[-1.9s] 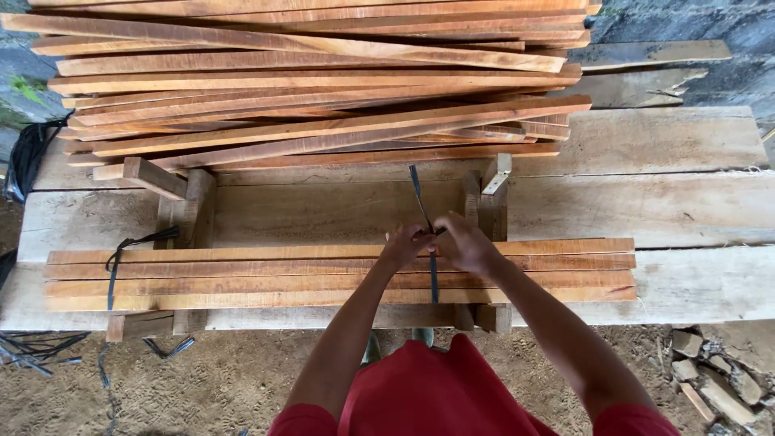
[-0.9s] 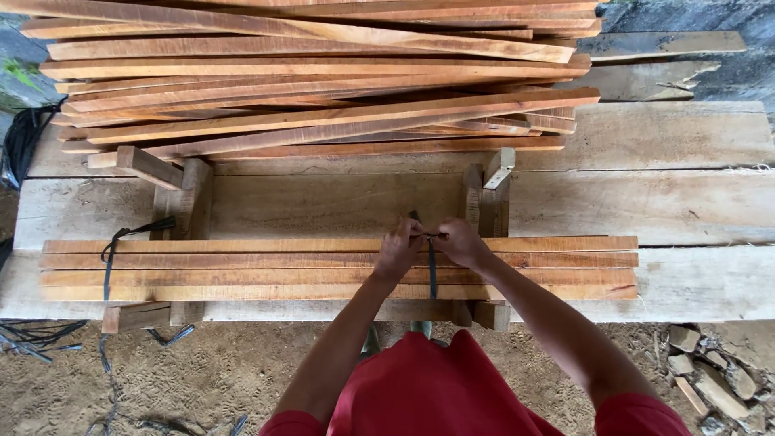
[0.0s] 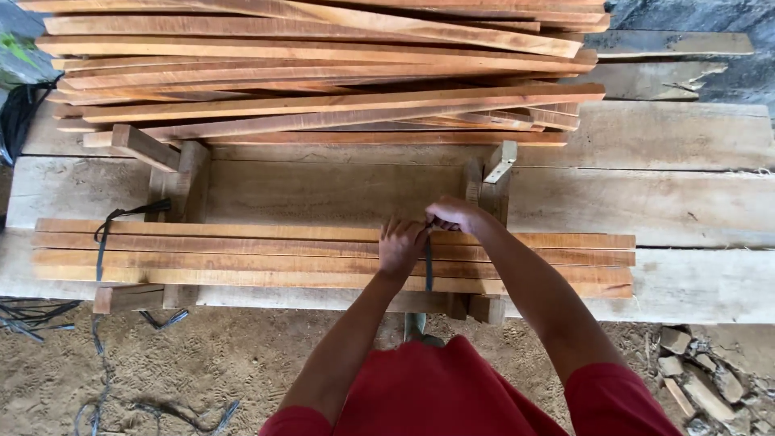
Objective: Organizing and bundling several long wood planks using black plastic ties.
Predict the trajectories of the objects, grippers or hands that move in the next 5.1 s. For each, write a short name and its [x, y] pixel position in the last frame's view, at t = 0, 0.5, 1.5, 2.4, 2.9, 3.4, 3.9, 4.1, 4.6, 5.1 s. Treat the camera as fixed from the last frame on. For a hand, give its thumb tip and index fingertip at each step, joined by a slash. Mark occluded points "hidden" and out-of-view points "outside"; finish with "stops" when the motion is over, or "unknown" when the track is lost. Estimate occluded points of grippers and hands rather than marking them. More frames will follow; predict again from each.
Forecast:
bundle of long wood planks: [335, 258] [335, 258] [335, 258] [332, 270] [320, 278] [333, 269] [333, 270] [339, 266] stops
black plastic tie: [429, 240] [427, 238] [426, 248] [440, 249] [451, 246] stops
left hand: [429, 230]/[423, 228] [419, 222]/[415, 224] [424, 236]/[420, 243] [379, 266]/[379, 247] [280, 295]/[264, 247] [261, 288]/[271, 247] [273, 287]/[272, 242] [309, 301]/[302, 241] [318, 294]/[325, 241] [317, 296]/[325, 245]
right hand: [427, 220]/[432, 221] [431, 218]/[432, 224] [410, 209]/[422, 214] [431, 198]/[441, 192] [425, 290]/[457, 258] [475, 300]/[457, 273] [464, 250]/[480, 242] [467, 223]/[500, 204] [480, 220]/[508, 181] [483, 215]/[513, 180]

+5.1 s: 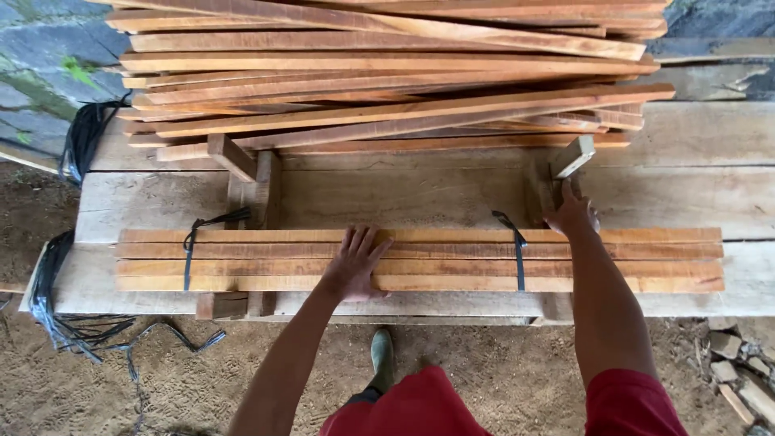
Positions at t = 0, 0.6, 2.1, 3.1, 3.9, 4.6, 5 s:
bundle of long wood planks: [418, 259] [422, 262] [406, 231] [415, 202] [418, 204] [416, 221] [408, 264]
left hand: [382, 295]/[392, 242] [387, 297]/[393, 243] [310, 244]/[300, 223] [371, 217]/[368, 186] [331, 214]/[326, 189] [324, 231]/[323, 208] [320, 280]/[315, 248]
right hand: [541, 214]/[569, 179] [541, 219]/[561, 202] [499, 249]/[520, 222] [451, 221]/[456, 177] [485, 217]/[487, 187] [489, 234]/[492, 213] [479, 274]/[488, 252]

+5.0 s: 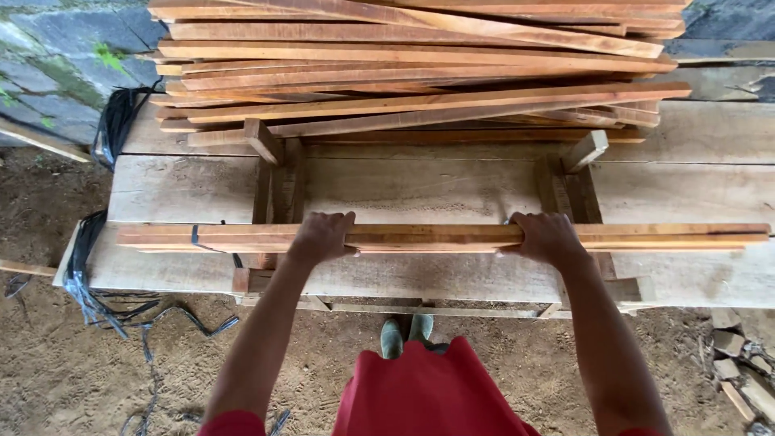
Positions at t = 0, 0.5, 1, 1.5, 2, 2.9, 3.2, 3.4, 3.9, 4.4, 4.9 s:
bundle of long wood planks: [438, 237] [434, 213] [437, 200] [446, 207] [443, 206] [437, 199] [452, 213] [455, 204] [452, 205] [456, 198] [457, 197]
left hand: [350, 252]/[347, 221] [362, 219]/[356, 186] [374, 215]/[356, 176] [381, 236]/[367, 179] [378, 238]/[365, 182] [341, 215]/[379, 192] [340, 222]/[368, 196] [355, 221]/[370, 181] [362, 217]/[360, 191] [368, 211]/[365, 179] [372, 214]/[371, 177]
right hand: [506, 249]/[515, 229] [494, 219]/[516, 187] [498, 217]/[511, 182] [562, 245]/[622, 225] [560, 233]/[627, 231] [522, 227]/[512, 188] [549, 229]/[522, 201] [528, 229]/[521, 181] [522, 222]/[535, 199] [526, 212]/[534, 187] [516, 214]/[522, 170]

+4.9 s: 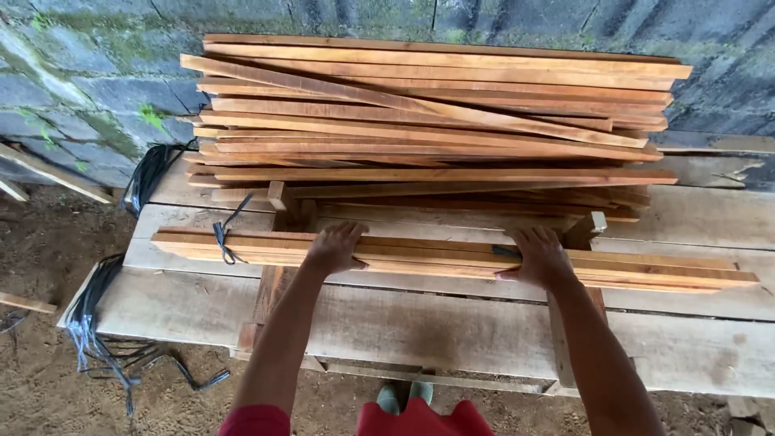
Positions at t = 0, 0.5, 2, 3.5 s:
bundle of long wood planks: [443, 257] [440, 258] [435, 272] [442, 252]
left hand: [361, 267]/[363, 232] [363, 270]/[352, 243] [356, 267]/[352, 242] [360, 251]/[355, 226]
right hand: [500, 277]/[505, 235] [500, 278]/[510, 256] [484, 288]/[503, 253] [494, 251]/[505, 240]

